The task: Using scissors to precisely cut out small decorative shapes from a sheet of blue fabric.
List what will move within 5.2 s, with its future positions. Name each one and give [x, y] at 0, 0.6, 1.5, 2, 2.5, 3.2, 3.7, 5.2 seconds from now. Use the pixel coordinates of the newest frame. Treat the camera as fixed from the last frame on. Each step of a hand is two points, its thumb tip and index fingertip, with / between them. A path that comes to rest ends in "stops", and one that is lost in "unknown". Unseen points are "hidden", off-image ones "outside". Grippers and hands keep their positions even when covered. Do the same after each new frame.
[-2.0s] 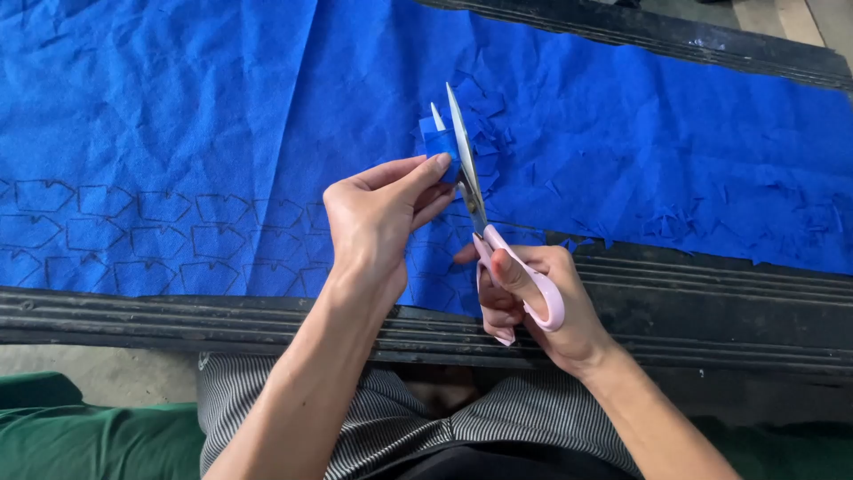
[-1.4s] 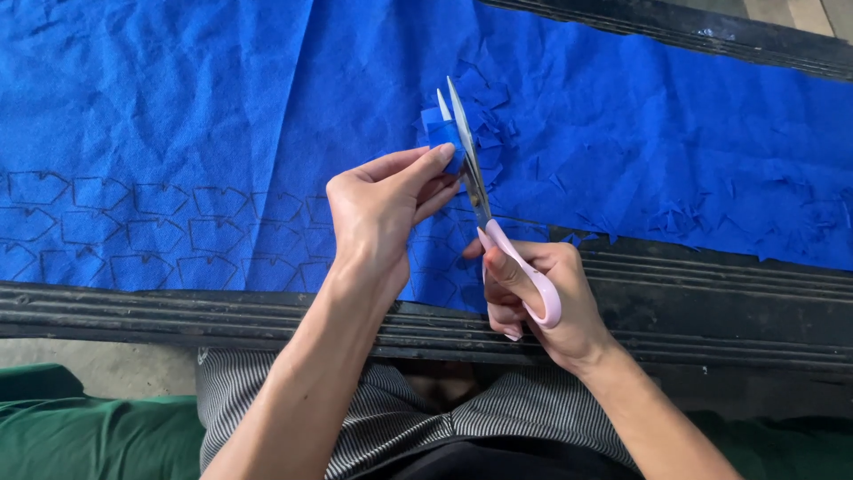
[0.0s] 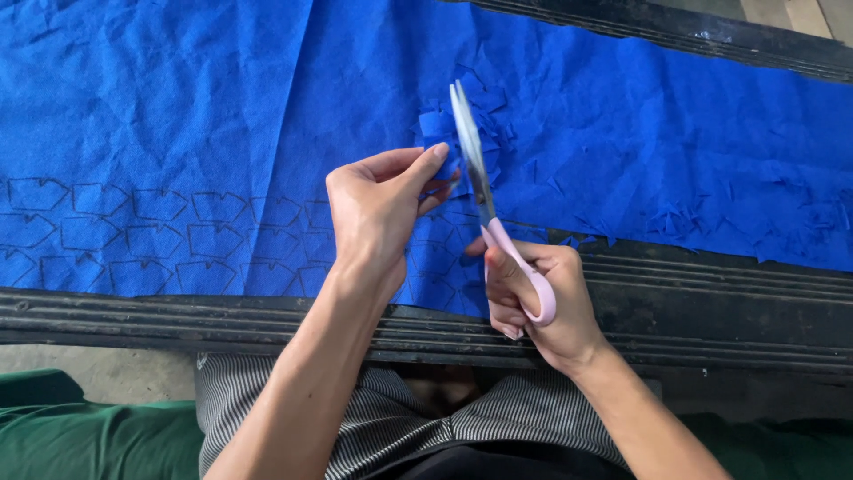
small blue fabric piece: [445, 153] [435, 108] [451, 133] [450, 133] [450, 132] [449, 129] [443, 121] [451, 129]
left hand: [448, 151]/[435, 154] [421, 122]/[411, 112] [445, 138]/[433, 135] [444, 139]/[433, 134] [445, 137]/[436, 133] [446, 139]/[436, 130] [432, 128]/[428, 108] [438, 135]/[433, 127]
right hand: [486, 241]/[477, 271] [502, 240]/[460, 259] [501, 241]/[460, 260] [494, 238]/[465, 270] [487, 237]/[505, 306] [486, 241]/[478, 279] [493, 246]/[460, 260] [500, 241]/[462, 262]

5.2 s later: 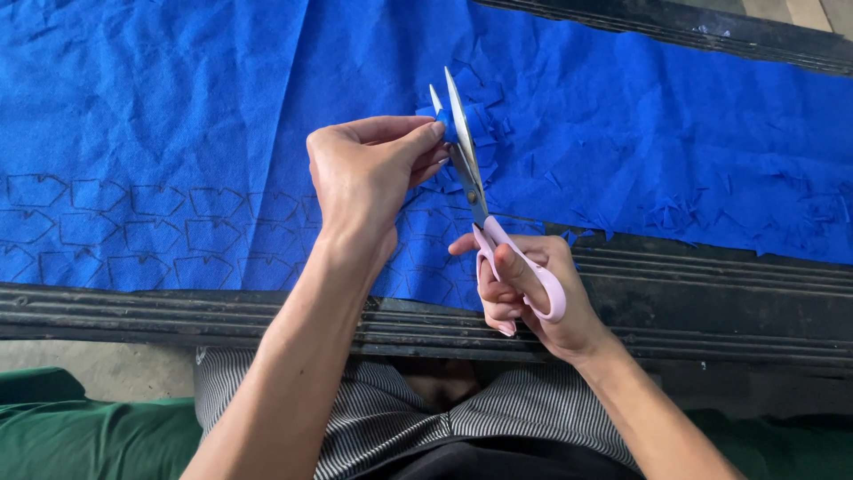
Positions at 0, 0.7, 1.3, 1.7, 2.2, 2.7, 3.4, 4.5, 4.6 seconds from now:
pink-handled scissors: [477, 207] [475, 210] [475, 210] [514, 128] [512, 119] [506, 146] [504, 126] [486, 190] [486, 189]
small blue fabric piece: [446, 125] [448, 128] [432, 121] [447, 130] [446, 144] [448, 171] [462, 170] [449, 110] [449, 109]
left hand: [433, 131]/[428, 123] [430, 131]/[425, 123] [429, 125]/[423, 106] [439, 147]/[431, 138] [440, 154]/[431, 149] [435, 184]/[433, 176] [461, 176]/[454, 161] [443, 117]/[431, 111] [444, 116]/[430, 110]
right hand: [496, 236]/[459, 259] [484, 241]/[467, 267] [494, 242]/[460, 261] [470, 187]/[484, 171] [482, 180]/[496, 149] [486, 213]/[496, 178] [464, 183]/[487, 147] [496, 236]/[450, 233] [498, 237]/[451, 232]

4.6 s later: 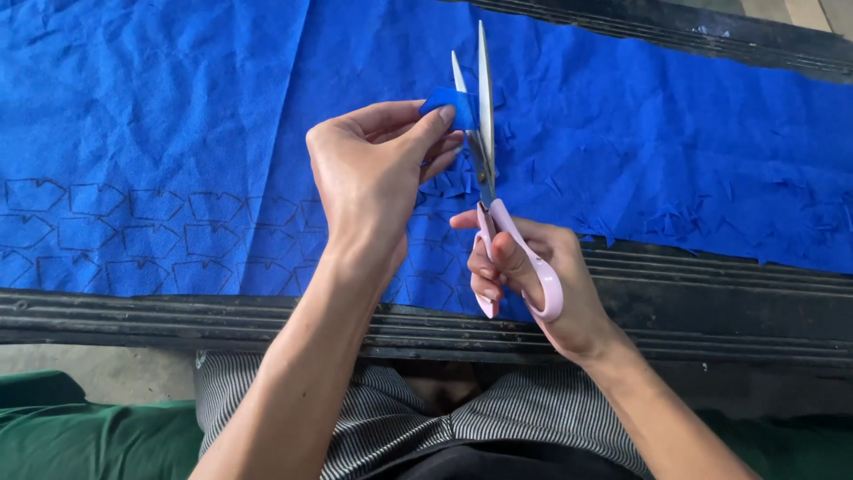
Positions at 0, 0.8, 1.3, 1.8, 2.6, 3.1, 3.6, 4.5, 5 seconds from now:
pink-handled scissors: [486, 189] [489, 192] [487, 195] [487, 195] [501, 189] [536, 181] [533, 180] [483, 196] [484, 193]
small blue fabric piece: [449, 108] [455, 113] [453, 116] [455, 115] [436, 129] [441, 114] [441, 114] hidden hidden
blue fabric piece with traced outlines: hidden hidden hidden hidden hidden hidden [383, 171] [420, 91] [452, 99]
left hand: [445, 115]/[431, 109] [449, 119]/[440, 113] [449, 122]/[442, 117] [452, 121]/[443, 117] [431, 135]/[423, 128] [405, 121]/[407, 96] [398, 196]/[369, 149] [405, 103]/[384, 88] [439, 114]/[428, 114]
right hand: [498, 238]/[451, 232] [515, 239]/[454, 236] [511, 245]/[457, 242] [498, 244]/[460, 244] [497, 225]/[477, 241] [517, 214]/[503, 217] [521, 214]/[503, 212] [487, 239]/[452, 243] [504, 236]/[453, 237]

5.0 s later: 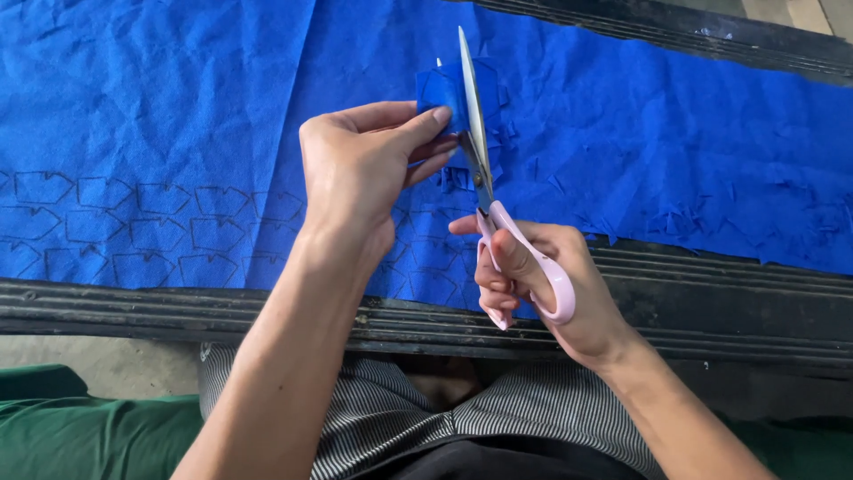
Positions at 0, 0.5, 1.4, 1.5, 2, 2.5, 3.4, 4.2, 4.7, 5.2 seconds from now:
pink-handled scissors: [482, 192] [480, 191] [483, 195] [483, 195] [482, 194] [479, 198] [483, 201] [468, 215] [450, 240] [470, 215]
blue fabric piece with traced outlines: [450, 99] [448, 103] [452, 101] [452, 101] [448, 103] [449, 118] [455, 134] [434, 154] [409, 187] [395, 137]
left hand: [438, 114]/[427, 114] [443, 124]/[436, 124] [444, 121]/[431, 123] [445, 124]/[431, 123] [442, 122]/[430, 124] [438, 111]/[419, 112] [449, 130]/[427, 124] [432, 152]/[422, 154] [407, 183]/[397, 187] [401, 135]/[387, 119]
right hand: [502, 235]/[451, 237] [505, 232]/[449, 236] [505, 237]/[459, 247] [500, 238]/[460, 246] [493, 241]/[461, 250] [499, 246]/[458, 246] [505, 251]/[458, 253] [479, 255]/[454, 276] [463, 269]/[451, 308] [486, 252]/[451, 267]

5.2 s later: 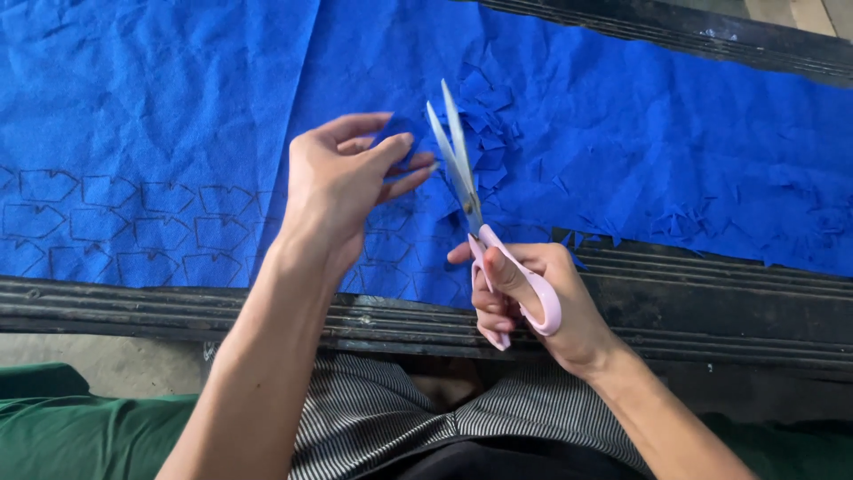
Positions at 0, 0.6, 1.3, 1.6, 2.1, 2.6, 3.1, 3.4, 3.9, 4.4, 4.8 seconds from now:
pink-handled scissors: [473, 217] [478, 209] [479, 205] [480, 203] [481, 203] [485, 203] [478, 214] [472, 217] [471, 217] [476, 209] [478, 210]
blue fabric piece with traced outlines: [400, 139] [426, 108] [440, 126] [441, 128] [442, 127] [432, 126] [423, 123] [415, 121] [423, 118] [437, 123] [437, 121]
left hand: [406, 137]/[392, 120] [436, 119]/[434, 121] [447, 137]/[446, 142] [449, 138]/[451, 139] [451, 138]/[450, 141] [443, 135]/[442, 138] [427, 130]/[437, 142] [428, 139]/[434, 129] [432, 135]/[434, 140] [445, 139]/[440, 143] [445, 137]/[441, 145]
right hand: [489, 254]/[454, 268] [500, 247]/[447, 254] [498, 247]/[447, 250] [504, 245]/[449, 250] [492, 247]/[457, 253] [489, 251]/[461, 254] [497, 255]/[447, 258] [486, 258]/[442, 262] [488, 260]/[442, 260] [497, 253]/[446, 254] [502, 252]/[446, 254]

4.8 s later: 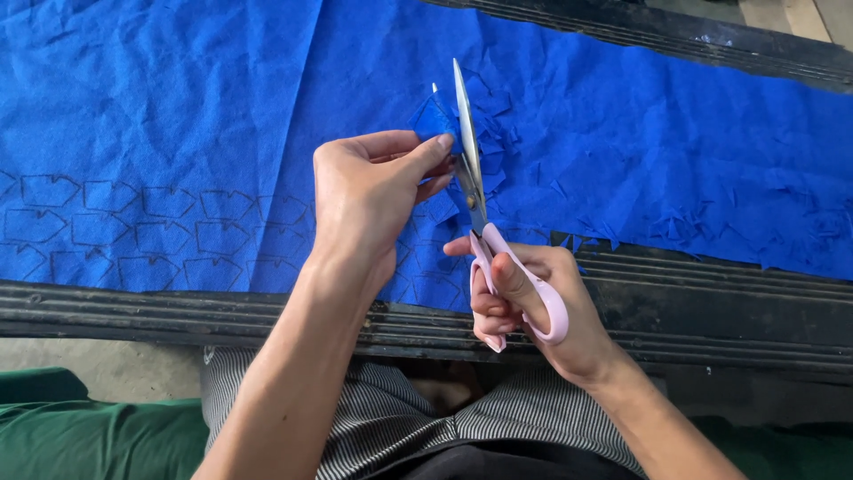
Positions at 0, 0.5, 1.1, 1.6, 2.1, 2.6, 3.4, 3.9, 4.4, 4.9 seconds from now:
blue fabric piece with traced outlines: [436, 124] [437, 126] [436, 125] [435, 128] [421, 134] [439, 139] [446, 144] [446, 143] [445, 149] [446, 153]
left hand: [444, 140]/[440, 147] [443, 140]/[439, 149] [440, 136]/[445, 147] [438, 138]/[443, 149] [421, 144]/[410, 140] [439, 146]/[434, 143] [444, 150]/[441, 152] [447, 150]/[445, 152] [448, 140]/[444, 147] [447, 149]/[446, 154]
right hand: [501, 255]/[445, 257] [496, 260]/[451, 263] [490, 261]/[455, 266] [479, 267]/[454, 272] [505, 258]/[451, 264] [491, 263]/[440, 258] [495, 258]/[445, 257] [492, 254]/[454, 265] [486, 259]/[455, 269] [486, 262]/[451, 267]

